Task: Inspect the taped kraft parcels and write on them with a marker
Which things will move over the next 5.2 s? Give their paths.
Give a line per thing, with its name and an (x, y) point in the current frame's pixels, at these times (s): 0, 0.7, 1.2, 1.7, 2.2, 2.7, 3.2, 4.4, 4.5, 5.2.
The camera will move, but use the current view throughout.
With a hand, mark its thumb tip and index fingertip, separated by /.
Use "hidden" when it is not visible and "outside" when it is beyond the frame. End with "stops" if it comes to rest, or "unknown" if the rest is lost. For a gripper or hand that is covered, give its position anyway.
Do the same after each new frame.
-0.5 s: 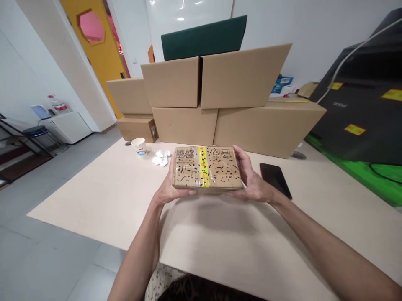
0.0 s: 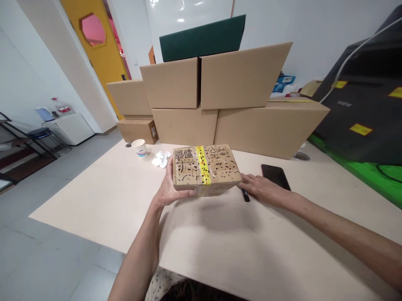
black marker pen: (244, 194) (300, 153) (295, 162) (258, 155) (267, 148) (285, 156) (291, 160) (244, 196) stops
right hand: (248, 185)/(237, 186) (285, 148)/(280, 153) (253, 159)/(253, 160) (220, 160)/(232, 170) (226, 153)/(238, 164) (241, 157)/(249, 168) (242, 157)/(252, 169) (235, 167)/(220, 157) (235, 172)/(222, 161) (257, 174)/(282, 170)

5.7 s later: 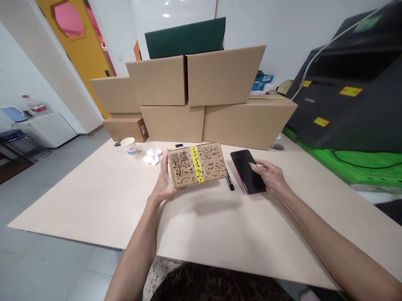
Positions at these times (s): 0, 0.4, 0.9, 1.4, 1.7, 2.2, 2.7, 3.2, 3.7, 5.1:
small speckled kraft parcel with yellow tape: (197, 165) (197, 164) (195, 166) (193, 149) (195, 142) (195, 142) (195, 142) (195, 142) (195, 142) (189, 147)
black smartphone with red edge: (248, 171) (247, 179) (227, 174) (228, 170) (236, 172) (227, 178) (224, 179) (222, 179) (223, 179) (229, 176)
left hand: (189, 190)/(168, 149) (189, 188)/(167, 149) (190, 193)/(168, 149) (182, 164)/(175, 134) (185, 148)/(175, 133) (211, 171)/(211, 172) (208, 173)/(208, 173) (205, 173)/(205, 170) (203, 174)/(207, 171) (181, 151)/(167, 126)
right hand: (247, 163)/(251, 162) (252, 172)/(256, 168) (232, 165)/(233, 162) (233, 164)/(232, 160) (242, 164)/(238, 160) (229, 178)/(225, 168) (223, 187)/(222, 171) (221, 186)/(220, 171) (224, 184)/(224, 170) (234, 173)/(234, 166)

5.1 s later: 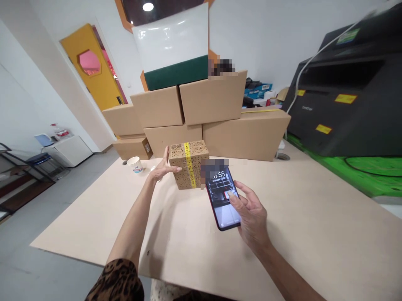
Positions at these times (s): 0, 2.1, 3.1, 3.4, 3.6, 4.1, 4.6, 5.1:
small speckled kraft parcel with yellow tape: (189, 164) (198, 183) (192, 177) (196, 182) (203, 188) (193, 170) (203, 186) (207, 184)
black smartphone with red edge: (222, 196) (261, 194) (241, 185) stops
left hand: (182, 168)/(169, 145) (189, 206)/(171, 168) (188, 190)/(161, 161) (166, 165)/(171, 165) (170, 172)/(178, 171) (166, 176)/(182, 172) (179, 180)/(183, 177) (162, 182)/(180, 173)
right hand: (229, 192)/(232, 183) (264, 190)/(265, 188) (221, 181)/(222, 184) (225, 174)/(209, 175) (235, 170)/(213, 176) (247, 176)/(221, 174) (241, 180)/(229, 175) (236, 180)/(220, 183)

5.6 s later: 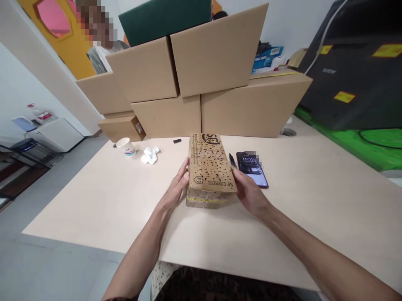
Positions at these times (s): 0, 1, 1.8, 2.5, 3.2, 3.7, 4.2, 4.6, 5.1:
small speckled kraft parcel with yellow tape: (210, 170) (206, 164) (202, 178) (202, 176) (224, 191) (201, 170) (215, 164) (224, 155) (210, 154)
left hand: (189, 173)/(192, 159) (179, 171)/(178, 155) (170, 165)/(177, 161) (173, 167)/(181, 156) (189, 174)/(192, 164) (180, 168)/(187, 166) (180, 168)/(182, 156) (180, 175)/(186, 158) (188, 184)/(162, 148)
right hand: (231, 167)/(218, 168) (240, 163)/(229, 157) (250, 162)/(235, 160) (227, 170)/(219, 164) (243, 168)/(218, 167) (245, 172)/(225, 156) (234, 169)/(223, 166) (239, 167)/(230, 156) (239, 171)/(236, 152)

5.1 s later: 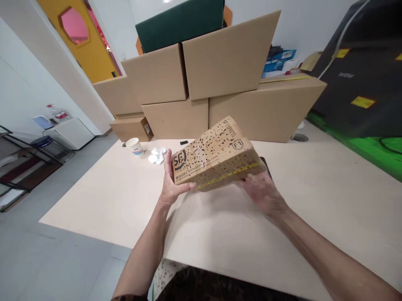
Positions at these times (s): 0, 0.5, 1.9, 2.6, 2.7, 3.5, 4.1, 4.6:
small speckled kraft parcel with yellow tape: (217, 156) (214, 167) (205, 168) (207, 168) (207, 168) (208, 169) (204, 169) (204, 169)
black marker pen: (240, 169) (240, 169) hidden (279, 145) (266, 141) (261, 144) (251, 143) (250, 139)
right hand: (247, 174)/(243, 155) (252, 164)/(245, 152) (246, 155)/(245, 157) (288, 122)/(263, 146) (265, 131)/(255, 145) (230, 152)/(237, 158) (223, 153)/(233, 159) (223, 149)/(232, 156)

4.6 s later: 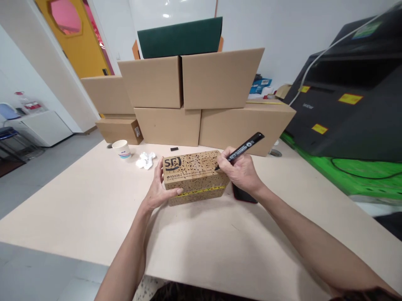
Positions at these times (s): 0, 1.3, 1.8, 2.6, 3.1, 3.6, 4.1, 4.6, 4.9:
small speckled kraft parcel with yellow tape: (195, 177) (195, 177) (196, 176) (197, 176) (193, 176) (189, 172) (190, 170) (191, 168) (195, 167)
black marker pen: (240, 151) (238, 151) (257, 155) (268, 155) (228, 195) stops
left hand: (182, 190)/(164, 155) (181, 189)/(164, 156) (181, 189)/(164, 156) (182, 189)/(163, 156) (178, 187)/(161, 155) (170, 182)/(153, 155) (151, 167)/(157, 161) (157, 165)/(169, 163) (158, 166)/(170, 160)
right hand: (215, 159)/(223, 166) (216, 156)/(224, 164) (229, 156)/(237, 165) (241, 153)/(250, 163) (219, 192)/(229, 191) (224, 184)/(217, 175) (229, 172)/(221, 171) (217, 188)/(215, 168) (226, 181)/(224, 166)

